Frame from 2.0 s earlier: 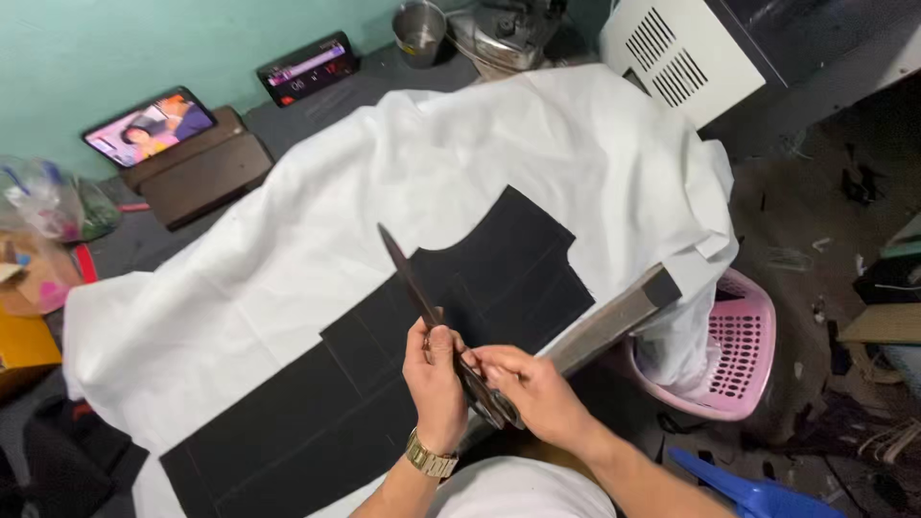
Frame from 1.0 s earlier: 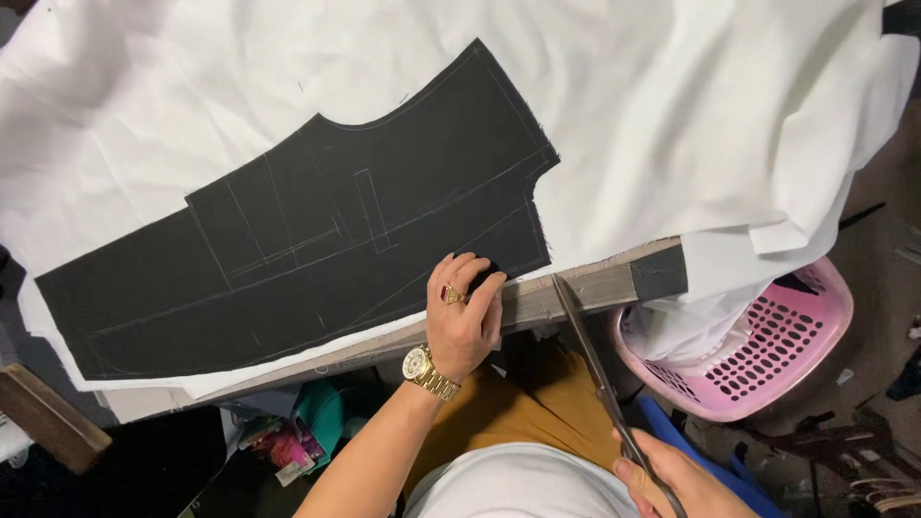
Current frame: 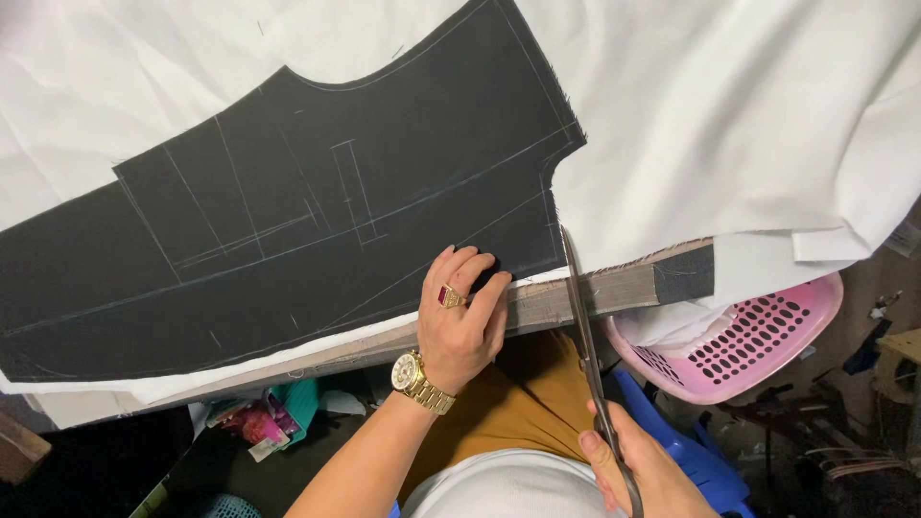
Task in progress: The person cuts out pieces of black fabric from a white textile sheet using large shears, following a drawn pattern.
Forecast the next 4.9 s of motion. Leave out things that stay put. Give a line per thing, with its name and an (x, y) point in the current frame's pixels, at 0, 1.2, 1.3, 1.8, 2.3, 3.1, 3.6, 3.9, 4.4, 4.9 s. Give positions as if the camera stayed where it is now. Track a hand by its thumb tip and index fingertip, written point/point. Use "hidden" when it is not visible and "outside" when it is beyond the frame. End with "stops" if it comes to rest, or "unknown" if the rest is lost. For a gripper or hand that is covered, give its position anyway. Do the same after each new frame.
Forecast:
large metal tailor's shears: (594, 371) (587, 354) (586, 355) (578, 349) (577, 345) (560, 347) (532, 339) (519, 340) (502, 338) (487, 323)
black chalk-marked fabric pattern piece: (271, 230) (271, 230) (271, 230) (269, 238) (266, 247) (266, 252) (256, 259) (244, 248) (235, 254) (227, 252)
left hand: (491, 288)/(504, 276) (530, 278)/(534, 262) (543, 273)/(546, 254) (533, 255)/(544, 248) (538, 254)/(542, 242) (529, 236)/(531, 225) (517, 221)/(520, 216) (519, 218)/(522, 216) (508, 205)/(512, 212) (501, 188)/(506, 196)
right hand: (582, 435)/(576, 416) (579, 421)/(568, 406) (579, 425)/(570, 404) (579, 427)/(569, 404) (571, 419)/(564, 405) (536, 415)/(539, 405) (500, 401)/(499, 397) (481, 403)/(484, 398) (466, 381)/(460, 378) (436, 362)/(437, 361)

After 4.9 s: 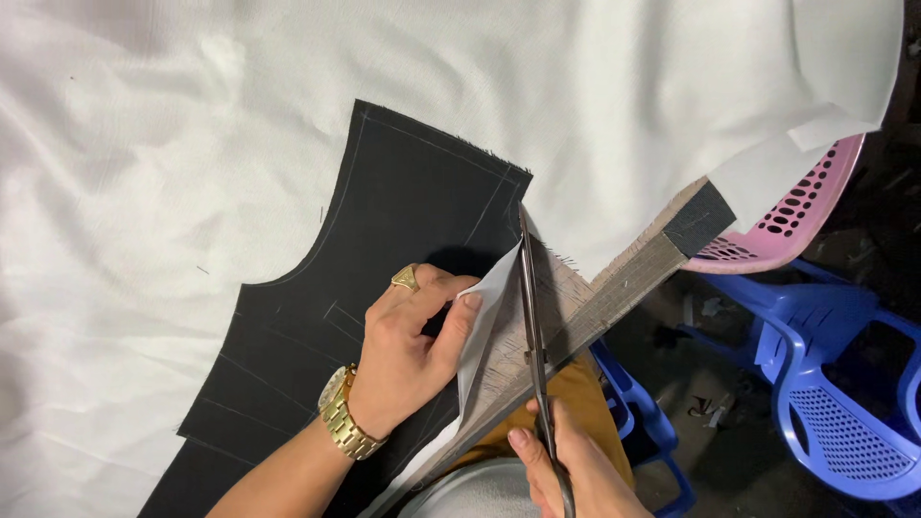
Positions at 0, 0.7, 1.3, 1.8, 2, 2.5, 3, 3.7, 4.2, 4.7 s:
large metal tailor's shears: (535, 361) (504, 365) (504, 360) (486, 342) (481, 336) (466, 334) (461, 333) (573, 324) (638, 242) (648, 219)
black chalk-marked fabric pattern piece: (291, 420) (291, 405) (283, 404) (282, 413) (281, 414) (280, 414) (280, 416) (272, 453) (303, 432) (303, 432)
left hand: (471, 298)/(479, 290) (457, 274)/(474, 264) (449, 271)/(474, 255) (439, 260)/(447, 266) (435, 258)/(445, 266) (435, 259)/(444, 261) (434, 258)/(442, 262) (477, 301)/(473, 285) (457, 331)/(456, 327) (455, 333)/(449, 320)
right hand: (513, 429)/(513, 420) (468, 423)/(466, 414) (460, 417)/(466, 414) (440, 403)/(444, 393) (432, 389)/(436, 390) (412, 377)/(414, 377) (405, 374)/(408, 388) (569, 389)/(563, 382) (688, 316)/(664, 289) (700, 289)/(676, 266)

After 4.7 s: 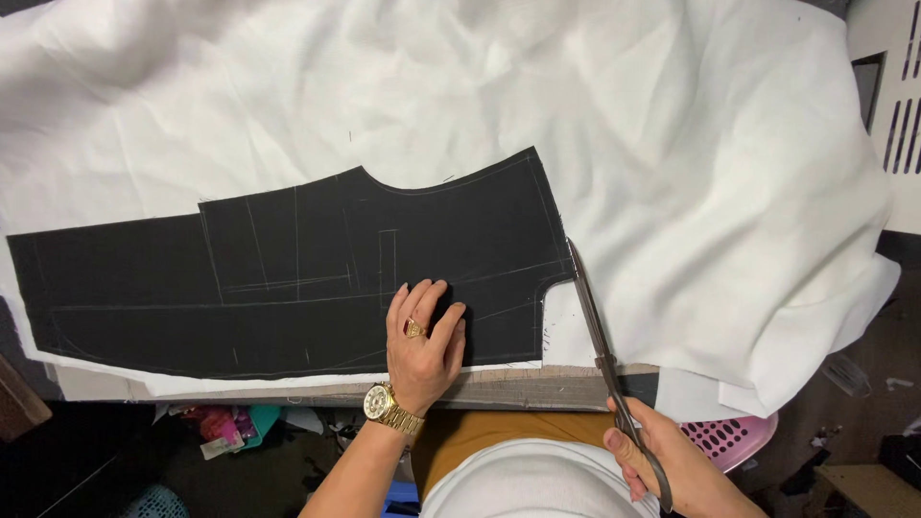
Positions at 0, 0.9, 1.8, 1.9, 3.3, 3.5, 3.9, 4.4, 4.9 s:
large metal tailor's shears: (607, 366) (613, 349) (596, 339) (596, 338) (591, 325) (590, 323) (592, 321) (590, 301) (588, 281)
right hand: (604, 430)/(596, 410) (624, 382)/(616, 387) (591, 401)/(579, 380) (591, 399)/(580, 382) (582, 384)/(579, 384) (577, 379)/(576, 372) (582, 378)/(585, 382) (574, 355)/(580, 356) (572, 338)/(580, 335)

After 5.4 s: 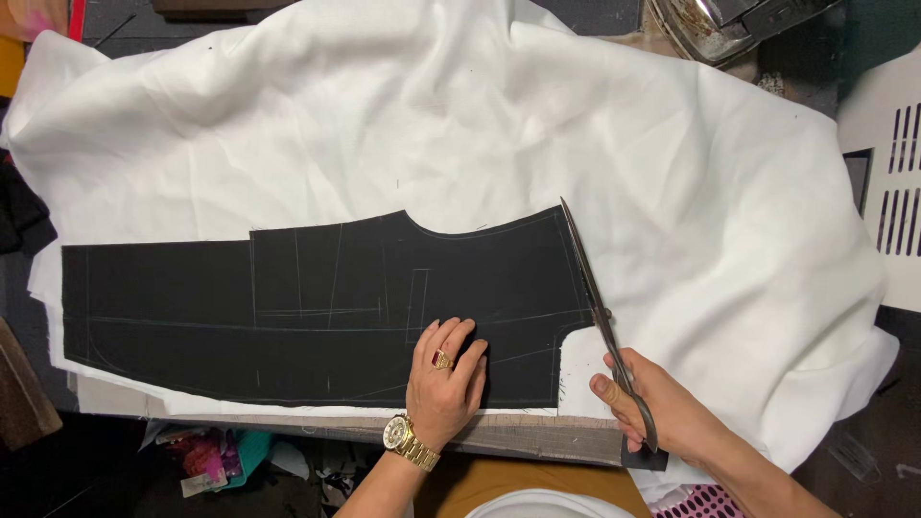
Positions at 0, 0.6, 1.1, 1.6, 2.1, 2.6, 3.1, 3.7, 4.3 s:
large metal tailor's shears: (604, 321) (618, 309) (688, 259) (687, 192) (680, 179) (683, 182) (687, 178) (724, 216) (693, 197)
left hand: (479, 354)/(484, 343) (477, 353)/(481, 341) (537, 320)/(546, 311) (567, 289)/(576, 288) (566, 284)/(574, 287) (561, 285)/(570, 289) (555, 288)/(565, 292) (552, 229)/(514, 196) (530, 233)/(542, 242)
right hand: (588, 377)/(594, 374) (623, 366)/(618, 372) (726, 311)/(728, 318) (752, 232)/(722, 212) (766, 208)/(718, 192) (770, 209)/(725, 190) (774, 206)/(745, 185) (822, 222)/(781, 230) (778, 203)/(740, 209)

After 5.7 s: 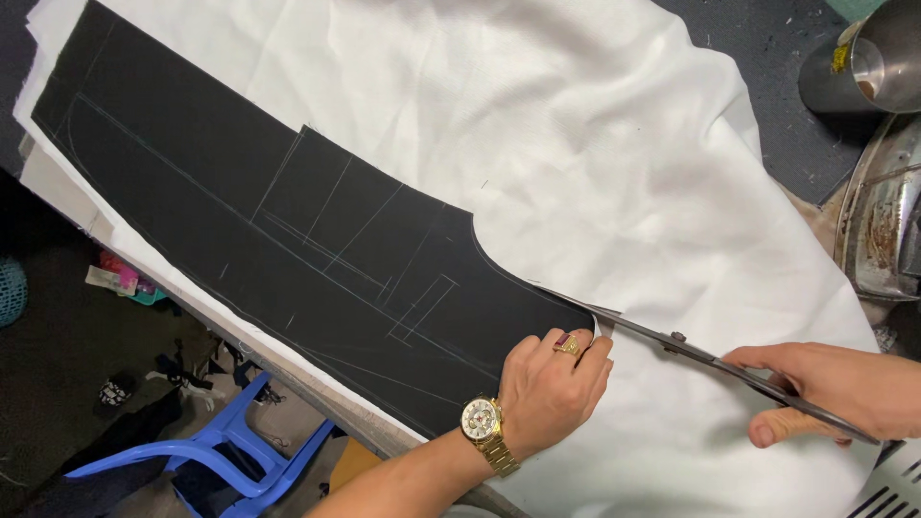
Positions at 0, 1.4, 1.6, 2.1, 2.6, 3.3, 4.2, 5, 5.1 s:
large metal tailor's shears: (689, 350) (651, 355) (648, 363) (627, 365) (607, 369) (579, 377) (529, 377) (489, 368) (486, 368)
black chalk-marked fabric pattern piece: (325, 263) (325, 260) (323, 260) (323, 261) (325, 256) (321, 247) (313, 232) (315, 221) (314, 220)
left hand: (607, 353)/(603, 344) (546, 370)/(554, 380) (539, 378)/(545, 377) (517, 389)/(520, 380) (489, 404)/(493, 394) (436, 408)/(451, 398) (366, 370)/(390, 366) (340, 336)/(363, 343) (337, 334)/(361, 340)
right hand: (737, 438)/(717, 395) (680, 443)/(690, 412) (676, 448)/(678, 422) (644, 446)/(658, 432) (620, 456)/(633, 449) (583, 466)/(584, 453) (495, 447)/(509, 443) (444, 424)/(466, 416) (439, 420)/(463, 416)

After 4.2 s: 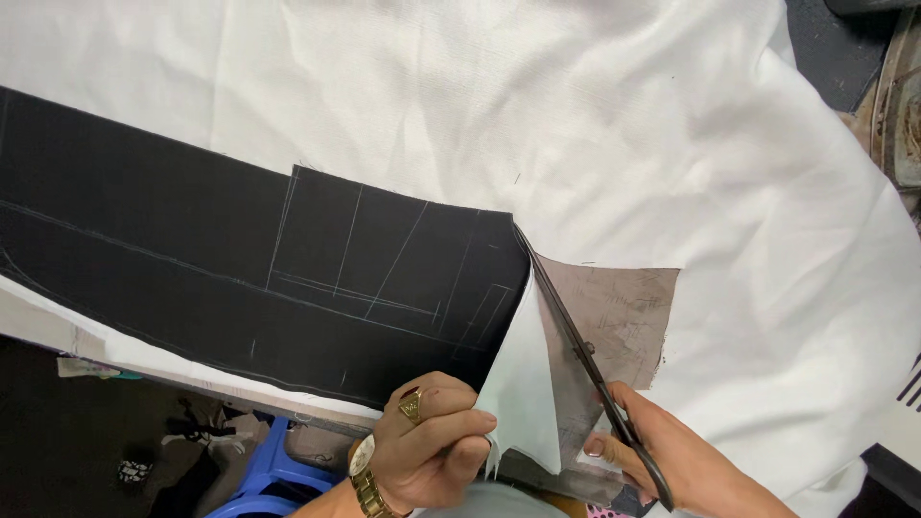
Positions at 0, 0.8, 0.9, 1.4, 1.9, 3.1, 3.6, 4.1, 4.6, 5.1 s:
large metal tailor's shears: (587, 357) (547, 360) (543, 361) (606, 345) (645, 251) (615, 244) (604, 238) (582, 239) (554, 239) (517, 231)
left hand: (475, 440)/(488, 419) (438, 416)/(451, 405) (435, 416)/(449, 403) (506, 387)/(523, 390) (601, 429)/(619, 390) (410, 380)/(413, 370) (409, 377)/(411, 368) (404, 377)/(409, 370) stops
right hand: (580, 438)/(587, 425) (526, 433)/(537, 413) (519, 431)/(534, 414) (627, 431)/(599, 405) (699, 322)/(658, 288) (674, 307)/(639, 275) (662, 307)/(631, 279) (634, 314)/(615, 286) (602, 307)/(589, 288) (554, 304)/(559, 287)

